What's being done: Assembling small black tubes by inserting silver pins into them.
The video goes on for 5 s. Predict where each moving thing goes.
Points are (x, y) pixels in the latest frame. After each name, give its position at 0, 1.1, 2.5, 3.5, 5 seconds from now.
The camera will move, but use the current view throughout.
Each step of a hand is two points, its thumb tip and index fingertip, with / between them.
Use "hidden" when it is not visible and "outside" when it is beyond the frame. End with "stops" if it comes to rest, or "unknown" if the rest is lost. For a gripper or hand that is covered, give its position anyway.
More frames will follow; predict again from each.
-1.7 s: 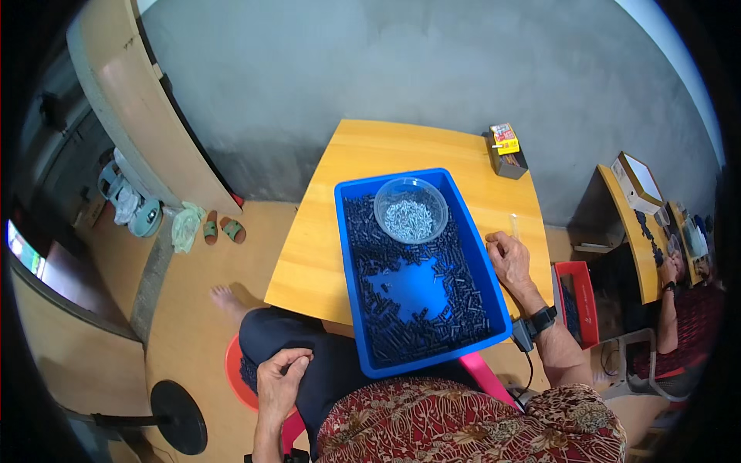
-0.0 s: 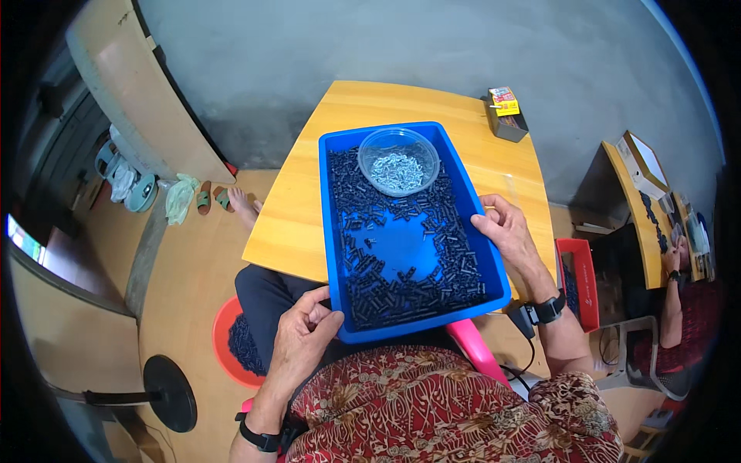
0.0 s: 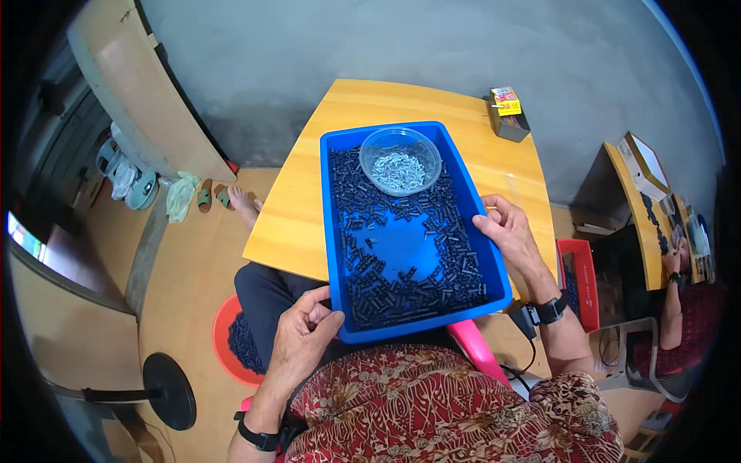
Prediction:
left hand: (342, 318)/(337, 293) (298, 306)/(297, 282) (266, 269)/(281, 256) (212, 301)/(212, 296) (201, 289)/(205, 284)
right hand: (476, 219)/(475, 210) (380, 250)/(377, 245) (384, 264)/(381, 253) (389, 236)/(383, 228) (377, 247)/(373, 239)

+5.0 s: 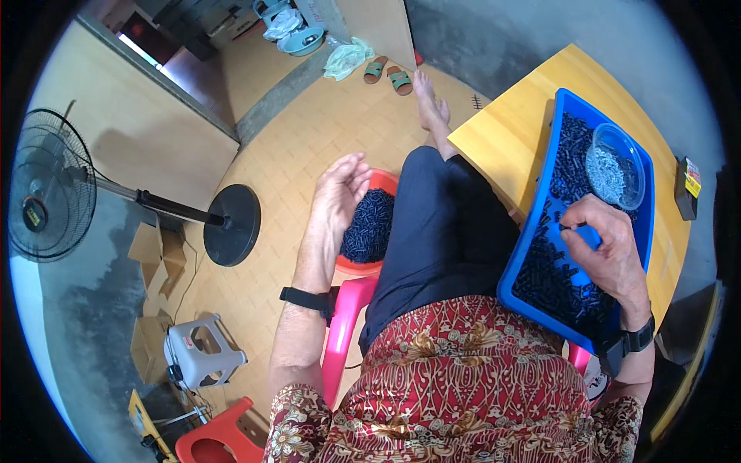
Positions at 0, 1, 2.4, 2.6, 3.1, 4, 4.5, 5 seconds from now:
small black tube: (564, 228) (543, 246) (547, 256) (547, 255) (544, 242) (536, 247) (535, 241) (535, 235)
left hand: (355, 157)/(361, 155) (536, 252)/(536, 246) (545, 252)/(543, 256) (546, 250)/(545, 256) (545, 251)/(543, 254) (529, 246)/(534, 242) (529, 236)/(536, 237) (527, 233)/(533, 236)
right hand: (570, 234)/(574, 227) (546, 259)/(552, 241) (552, 265)/(551, 255) (548, 264)/(546, 243) (549, 258)/(548, 233) (539, 264)/(551, 249) (537, 259)/(549, 245) (541, 256)/(550, 241)

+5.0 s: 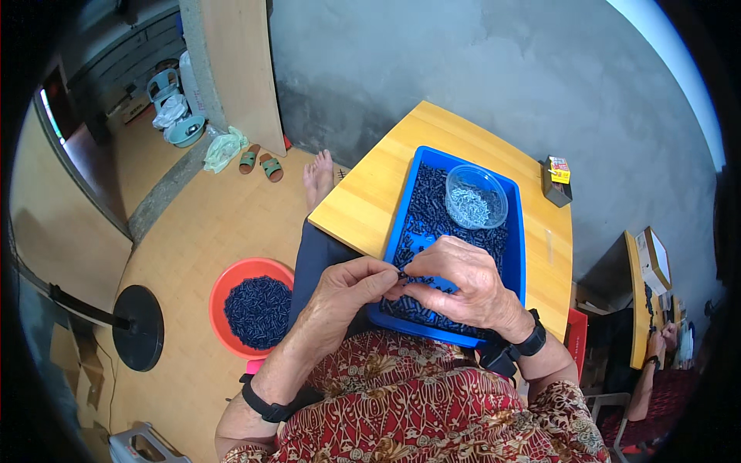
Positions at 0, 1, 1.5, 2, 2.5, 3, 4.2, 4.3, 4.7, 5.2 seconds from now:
small insert pin: hidden hidden hidden hidden hidden hidden (416, 256) (406, 269) stops
left hand: (394, 276)/(402, 277) (399, 283)/(410, 280) (400, 281)/(408, 276) (390, 277)/(392, 269) (394, 285)/(398, 279) (392, 282)/(394, 279) (388, 273)/(390, 269) (392, 273)/(395, 269) (396, 273)/(398, 264) (394, 272)/(394, 260)
right hand: (412, 290)/(414, 275) (408, 293)/(411, 272) (409, 291)/(408, 271) (443, 275)/(440, 249) (436, 253)/(430, 248) (430, 258)/(423, 250) (425, 260)/(432, 254) (418, 276)/(418, 266) (411, 280)/(414, 270) (411, 276)/(411, 265)

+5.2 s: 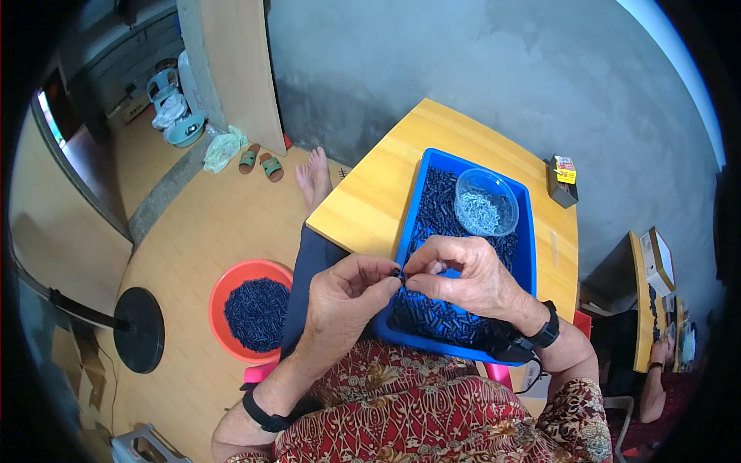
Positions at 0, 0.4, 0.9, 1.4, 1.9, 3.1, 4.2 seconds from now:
left hand: (396, 283)/(396, 269) (392, 285)/(395, 267) (389, 285)/(392, 268) (390, 284)/(394, 269) (383, 283)/(384, 268) (377, 275)/(379, 266) (372, 274)/(380, 270)
right hand: (414, 286)/(414, 275) (419, 276)/(418, 267) (423, 274)/(421, 263) (419, 269)/(418, 261) (413, 271)/(415, 264) (400, 272)/(400, 251) (392, 287)/(400, 265)

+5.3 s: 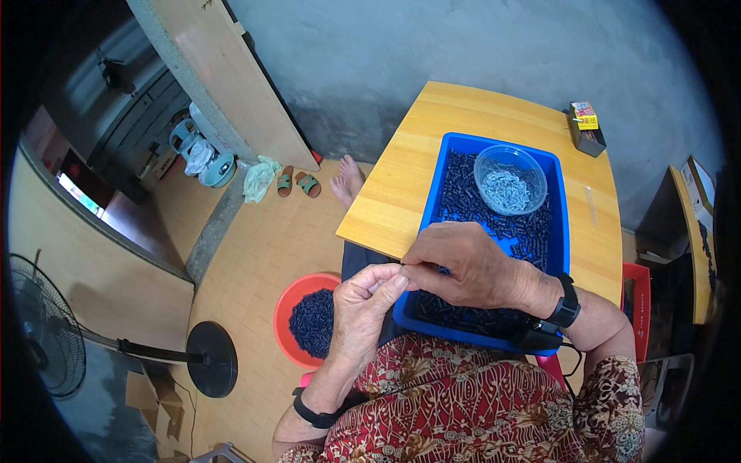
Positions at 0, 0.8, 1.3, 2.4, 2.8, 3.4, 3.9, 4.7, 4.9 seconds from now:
small black tube: (403, 267) (406, 270) (403, 265) (404, 267) (405, 269) (406, 272) (407, 275) (264, 251) (268, 288)
left hand: (402, 278)/(408, 267) (397, 273)/(408, 267) (397, 274)/(405, 268) (395, 271)/(407, 267) (398, 275)/(409, 272) (405, 280)/(416, 277) (392, 273)/(407, 271) (262, 258)/(268, 251) (266, 290)/(265, 285)
right hand: (410, 278)/(415, 268) (414, 281)/(421, 264) (413, 279)/(411, 259) (413, 280)/(413, 260) (410, 283)/(424, 266) (412, 289)/(429, 278) (407, 285)/(424, 271) (435, 257)/(440, 250) (451, 244)/(456, 238)

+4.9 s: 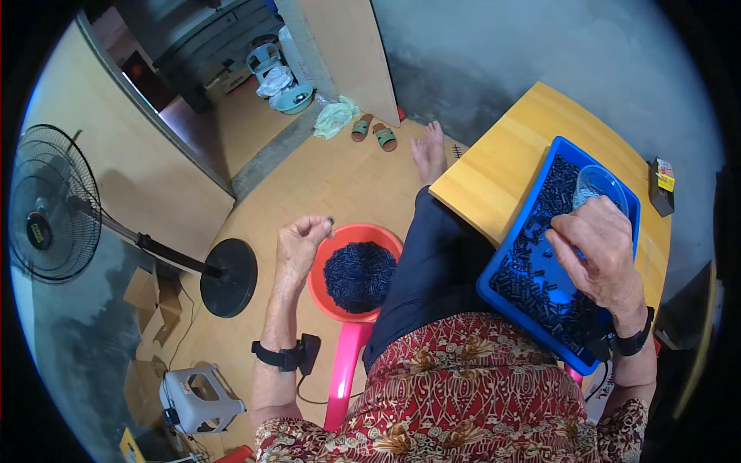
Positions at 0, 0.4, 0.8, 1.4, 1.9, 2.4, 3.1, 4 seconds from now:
small black tube: hidden hidden hidden (537, 253) (536, 243) (523, 239) (527, 234) (527, 226)
left hand: (329, 223)/(328, 217) (339, 234)/(337, 224) (471, 294)/(485, 254) (495, 281)/(502, 253) (530, 239)/(534, 236) (517, 226)/(520, 232) (522, 228)/(526, 236) (522, 217)/(526, 230)
right hand: (554, 235)/(563, 230) (555, 249)/(562, 242) (538, 280)/(539, 268) (546, 266)/(547, 257) (539, 256)/(543, 239) (532, 253)/(535, 241) (539, 241)/(539, 230) (537, 232)/(534, 222)

